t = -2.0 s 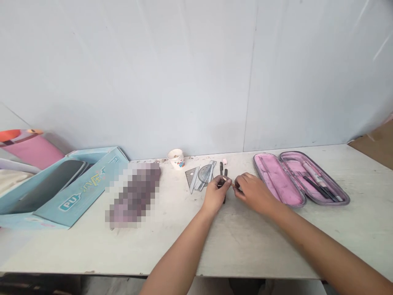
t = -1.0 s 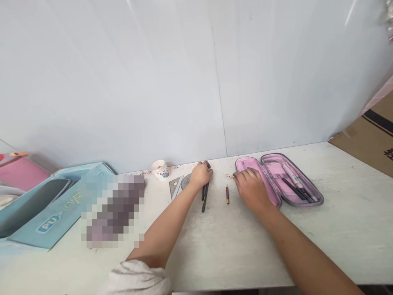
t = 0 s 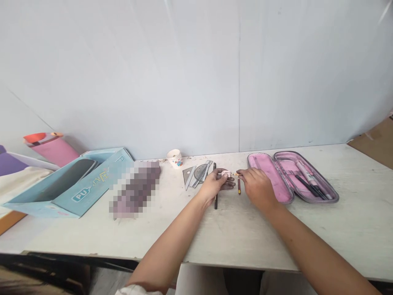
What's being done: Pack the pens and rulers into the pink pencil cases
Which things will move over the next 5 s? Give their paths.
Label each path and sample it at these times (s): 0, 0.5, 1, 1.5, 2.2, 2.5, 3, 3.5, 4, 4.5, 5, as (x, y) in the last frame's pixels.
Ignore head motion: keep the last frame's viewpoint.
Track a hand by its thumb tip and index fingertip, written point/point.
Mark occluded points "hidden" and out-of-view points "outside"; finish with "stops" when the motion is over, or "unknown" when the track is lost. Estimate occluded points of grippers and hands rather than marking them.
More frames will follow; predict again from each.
small white pencil sharpener: (225, 175) (221, 178) (217, 181) (220, 182) (220, 183) (224, 183) (210, 173) (216, 177) (229, 178) (286, 184) (216, 181)
short dark pencil: (236, 174) (231, 181) (226, 180) (228, 181) (232, 184) (233, 185) (233, 174) (231, 174) (256, 169) (306, 173) hidden
left hand: (230, 173)/(228, 173) (226, 182)/(226, 177) (223, 182)/(223, 179) (228, 184)/(226, 181) (227, 184)/(224, 181) (228, 186)/(227, 183) (217, 174)/(215, 171) (222, 178)/(221, 174) (236, 180)/(233, 176) (296, 190)/(289, 185) (223, 183)/(221, 182)
right hand: (241, 176)/(237, 175) (236, 183)/(237, 190) (232, 184)/(230, 186) (235, 186)/(234, 189) (235, 186)/(233, 187) (231, 181)/(233, 192) (233, 178)/(230, 176) (233, 181)/(228, 169) (256, 174)/(254, 167) (311, 177)/(312, 177) (278, 175)/(277, 172)

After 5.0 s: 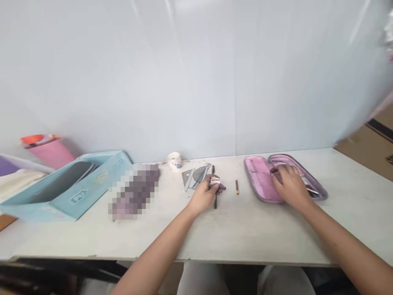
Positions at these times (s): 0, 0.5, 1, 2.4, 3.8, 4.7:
pink zippered pencil case: (284, 179) (284, 179) (284, 179) (284, 179) (275, 186) (278, 187)
small white pencil sharpener: (215, 181) (142, 196) (136, 182) (176, 172) hidden (270, 166)
short red pencil with yellow end: (237, 187) (237, 187) (237, 187) hidden hidden (257, 177)
small white paper cup: (174, 161) (173, 165) (170, 180) (177, 163) stops
left hand: (222, 183)/(220, 182) (149, 196)/(151, 195) (142, 183)/(146, 182) (178, 175)/(182, 168) (254, 169)/(258, 168) (255, 175)/(258, 178)
right hand: (272, 175)/(271, 173) (177, 169)/(177, 164) (170, 178)/(172, 177) (185, 171)/(182, 166) (257, 162)/(254, 162) (257, 182)/(259, 178)

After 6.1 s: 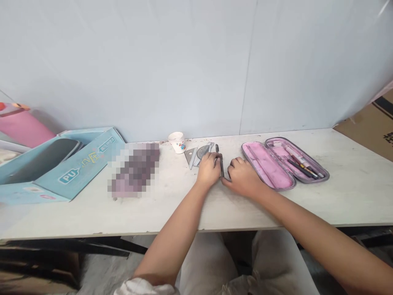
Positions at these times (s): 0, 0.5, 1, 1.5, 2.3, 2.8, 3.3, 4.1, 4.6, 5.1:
long black pencil: (222, 168) (238, 162) (245, 152) (242, 152) (247, 155) (246, 160) (268, 145) (290, 160) (290, 160) hidden
black pen: (217, 149) (217, 149) (217, 149) (217, 149) (217, 149) (217, 149) (217, 149) (216, 148) (220, 153) (286, 146)
left hand: (218, 159)/(222, 157) (229, 163)/(231, 159) (236, 157)/(226, 164) (234, 158)/(233, 152) (228, 161)/(232, 155) (230, 165)/(237, 152) (263, 169)/(262, 154) (222, 158)/(222, 151) (217, 168)/(220, 152) (279, 162)/(283, 152)
right hand: (225, 176)/(231, 172) (248, 164)/(249, 167) (267, 148)/(264, 150) (255, 158)/(254, 155) (267, 152)/(262, 154) (261, 155)/(259, 160) (287, 149)/(278, 148) (242, 156)/(242, 157) (221, 159)/(223, 157) (289, 158)/(292, 155)

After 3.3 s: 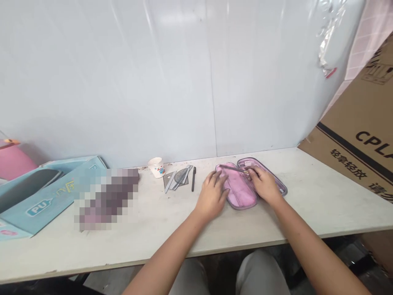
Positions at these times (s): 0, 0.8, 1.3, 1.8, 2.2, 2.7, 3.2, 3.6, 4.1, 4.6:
long black pencil: (235, 169) (257, 181) (257, 181) hidden hidden hidden hidden hidden hidden hidden
black pen: (193, 179) (192, 174) (196, 178) (252, 169) (254, 174) (255, 183) (255, 183) (255, 183) hidden hidden
wide gray set square: (168, 180) (168, 180) (168, 180) (168, 180) (168, 180) (167, 183) (165, 185) (173, 178) (231, 175) (231, 183)
left hand: (229, 192)/(229, 177) (196, 183)/(198, 177) (193, 193)/(197, 177) (246, 184)/(250, 174) (241, 179)/(243, 174) (170, 179)/(172, 173) (151, 177)/(160, 177) (165, 176)/(173, 172) (233, 180)/(232, 172) (219, 176)/(221, 174)
right hand: (249, 172)/(244, 171) (213, 181)/(216, 181) (197, 184)/(200, 182) (255, 180)/(259, 176) (255, 177)/(258, 176) (190, 186)/(193, 186) (166, 192)/(171, 188) (176, 184)/(176, 180) (235, 176)/(232, 165) (232, 180)/(231, 177)

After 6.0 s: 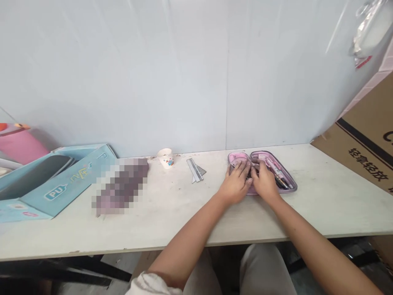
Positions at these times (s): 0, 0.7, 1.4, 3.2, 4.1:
gray plastic protractor: (244, 166) (243, 173) (241, 179) (241, 179) hidden
short clear straight ruler: (193, 170) (190, 166) (191, 166) (247, 172) (247, 172)
narrow gray set square: (200, 173) (200, 173) (200, 173) (209, 173) (238, 176)
left hand: (252, 180)/(252, 164) (207, 168)/(208, 165) (191, 166)/(196, 163) (190, 165)/(201, 164) (231, 182)/(236, 174)
right hand: (253, 168)/(251, 162) (229, 176)/(228, 175) (202, 180)/(200, 178) (204, 178)/(204, 178) (253, 184)/(249, 178)

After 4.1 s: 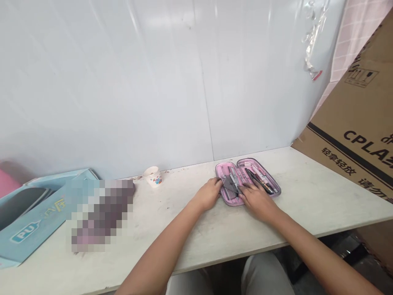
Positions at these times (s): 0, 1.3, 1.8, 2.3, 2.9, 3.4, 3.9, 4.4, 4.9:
pink zippered pencil case: (246, 181) (241, 171) (225, 170) (216, 176) (221, 184) (221, 189) (220, 190) (215, 191) (218, 183)
left hand: (220, 195)/(225, 186) (257, 173)/(249, 157) (231, 158)/(221, 162) (225, 160)/(213, 168) (242, 173)/(225, 173) (244, 180)/(230, 177) (233, 176)/(234, 178) (191, 183)/(198, 186) unknown
right hand: (241, 195)/(238, 189) (269, 152)/(256, 155) (242, 177)/(238, 167) (236, 185)/(237, 187) (254, 181)/(257, 185) (239, 172)/(242, 177) (237, 170)/(237, 171) (235, 171)/(236, 172) (235, 175)/(236, 172)

